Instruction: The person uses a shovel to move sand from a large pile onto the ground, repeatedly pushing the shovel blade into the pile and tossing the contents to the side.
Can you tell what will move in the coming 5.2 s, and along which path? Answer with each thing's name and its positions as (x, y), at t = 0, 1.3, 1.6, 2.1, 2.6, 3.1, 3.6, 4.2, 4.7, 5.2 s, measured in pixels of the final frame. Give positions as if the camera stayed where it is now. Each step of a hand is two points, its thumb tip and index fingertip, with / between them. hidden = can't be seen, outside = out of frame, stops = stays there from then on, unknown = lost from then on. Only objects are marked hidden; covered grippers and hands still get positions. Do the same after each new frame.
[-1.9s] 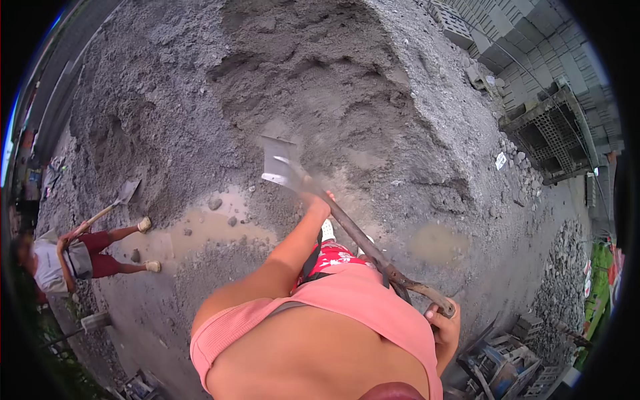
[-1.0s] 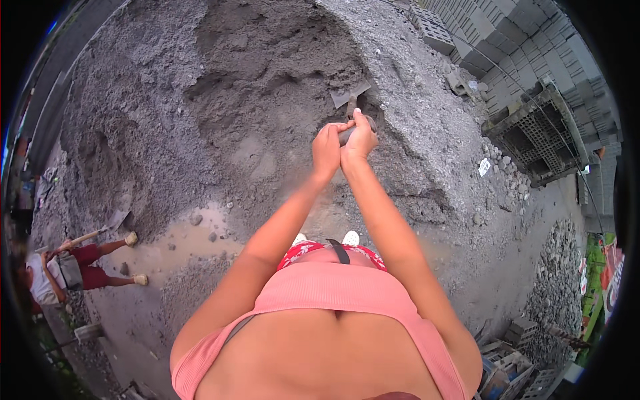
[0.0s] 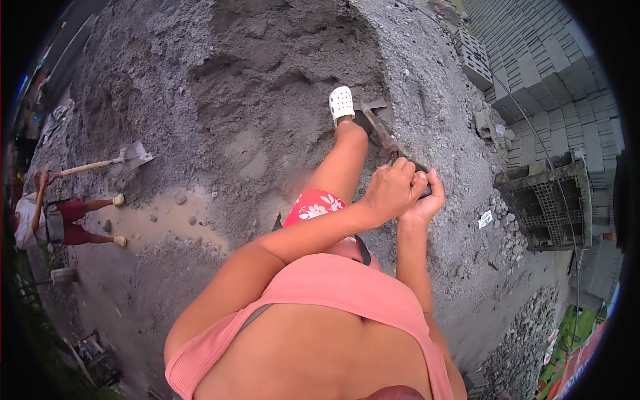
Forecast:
metal shovel with D-handle: (383, 135) (369, 161) (358, 151) (351, 211) (332, 221) (324, 222) (309, 263) (220, 341) (254, 322) (309, 292)
left hand: (423, 176)/(411, 178) (199, 227)/(197, 231) (259, 213)/(263, 215) (267, 238)/(273, 243) (309, 211)/(310, 221) (318, 189)/(331, 203) (283, 224)/(300, 231) (163, 337)/(165, 338) (196, 302)/(207, 294) (292, 240)/(313, 255)
right hand: (434, 173)/(426, 180) (389, 232)/(388, 235) (361, 211)/(360, 216) (361, 275)/(360, 280) (352, 309)/(350, 312) (331, 312)/(328, 314) (363, 347)/(364, 348) (285, 350)/(285, 348) (351, 349)/(358, 347) (363, 387)/(361, 390)

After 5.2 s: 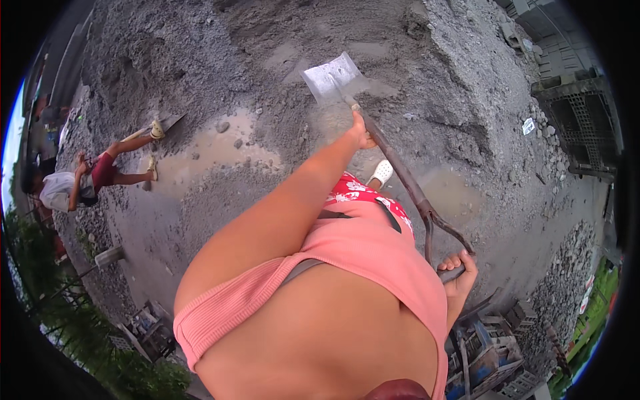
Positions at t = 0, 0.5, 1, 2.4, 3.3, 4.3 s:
metal shovel with D-handle: (385, 148) (371, 111) (385, 112) (403, 86) (376, 120) (363, 136)
left hand: (353, 111)/(376, 127) (379, 124)/(386, 139) (398, 124)/(384, 133) (430, 130)/(417, 123) (329, 129)/(326, 132) (349, 110)/(363, 118)
right hand: (466, 251)/(463, 256) (404, 163)/(401, 163) (392, 127)/(381, 127) (420, 125)/(411, 127) (408, 189)/(407, 191) (392, 224)/(392, 226)

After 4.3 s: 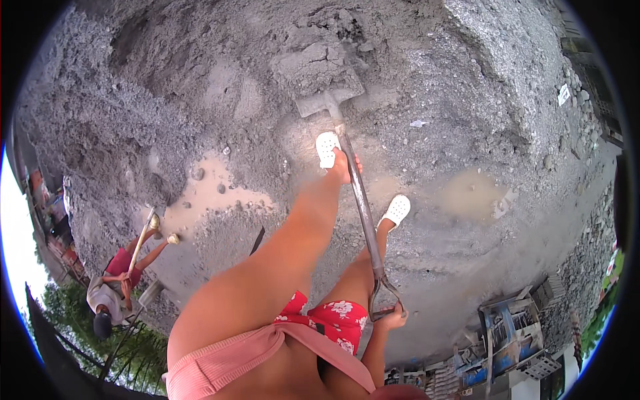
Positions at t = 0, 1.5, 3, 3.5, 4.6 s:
metal shovel with D-handle: (358, 190) (305, 299) (403, 273) outside (380, 51)
left hand: (332, 147)/(354, 156) (249, 221)/(255, 221) (522, 356)/(479, 314) outside (250, 257)/(248, 258)
right hand: (400, 302)/(401, 305) outside/(436, 399) (524, 261)/(491, 249) outside (432, 158)/(431, 158)

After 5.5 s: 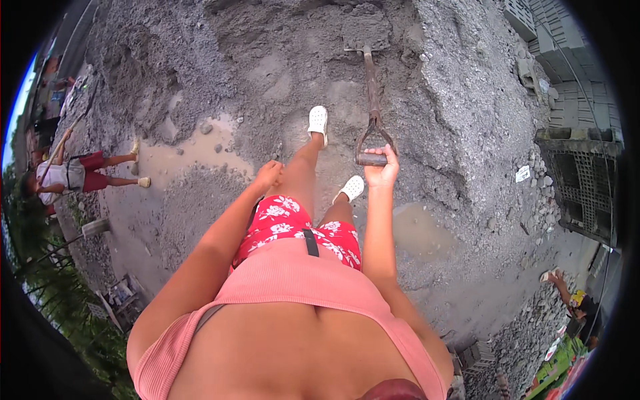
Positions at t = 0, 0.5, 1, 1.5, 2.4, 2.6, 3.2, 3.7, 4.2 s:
metal shovel with D-handle: (372, 88) (369, 100) (364, 113) (331, 138) (220, 273) (224, 237) (242, 180) (247, 118) (247, 97)
left hand: (281, 163)/(284, 166) (347, 103)/(350, 116) (354, 94)/(370, 102) (311, 122)/(324, 121) (192, 282)/(192, 283) (207, 248)/(206, 241) (227, 161)/(250, 157) (224, 79)/(250, 80) (251, 126)/(249, 131)
right hand: (387, 146)/(385, 151) (388, 193)/(383, 196) (371, 206)/(369, 208) (408, 236)/(409, 237) (275, 239)/(272, 231) (279, 202)/(281, 201) (303, 225)/(306, 235) (274, 162)/(271, 163) (265, 129)/(255, 137)

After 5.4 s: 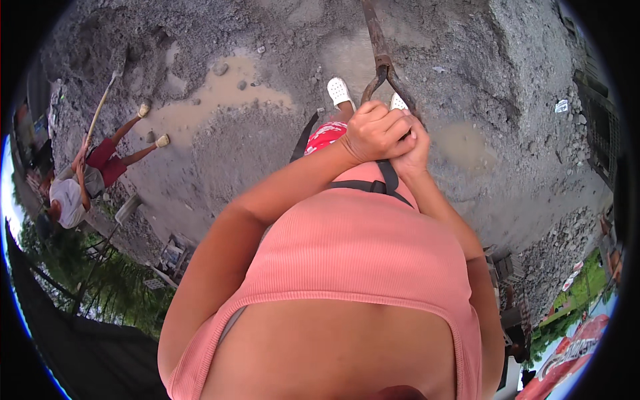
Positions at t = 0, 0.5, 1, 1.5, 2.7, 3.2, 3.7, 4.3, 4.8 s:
metal shovel with D-handle: (377, 38) (384, 63) (393, 108) (396, 97) (429, 66) (472, 0) outside outside outside
left hand: (412, 131)/(402, 125) (415, 135)/(408, 130) (424, 167)/(420, 159) (404, 101)/(418, 123) (445, 104)/(433, 90) (515, 38)/(502, 34) outside (507, 4)/outside outside
right hand: (411, 115)/(403, 111) (419, 115)/(410, 113) (447, 155)/(443, 160) (444, 157)/(438, 147) (437, 82)/(429, 81) (506, 26)/(497, 22) outside outside outside

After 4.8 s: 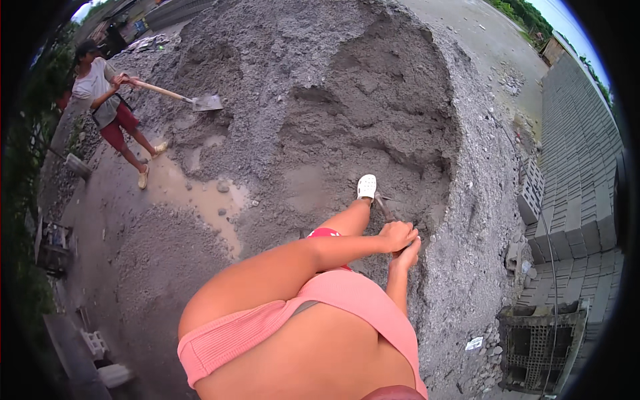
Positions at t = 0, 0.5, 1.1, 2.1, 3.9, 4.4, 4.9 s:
metal shovel with D-handle: (385, 211) (388, 214) (391, 214) (370, 246) (339, 294) (341, 293) (178, 333)
left hand: (415, 230)/(405, 233) (397, 231)/(394, 230) (302, 220)/(300, 222) (290, 275)/(288, 277) (339, 257)/(346, 274) (302, 250)/(317, 253) (119, 305)/(119, 312)
right hand: (419, 235)/(406, 235) (413, 232)/(403, 236) (406, 243)/(405, 244) (374, 301)/(369, 303) (333, 374)/(329, 375) (426, 377)/(427, 377) (304, 340)/(309, 336)

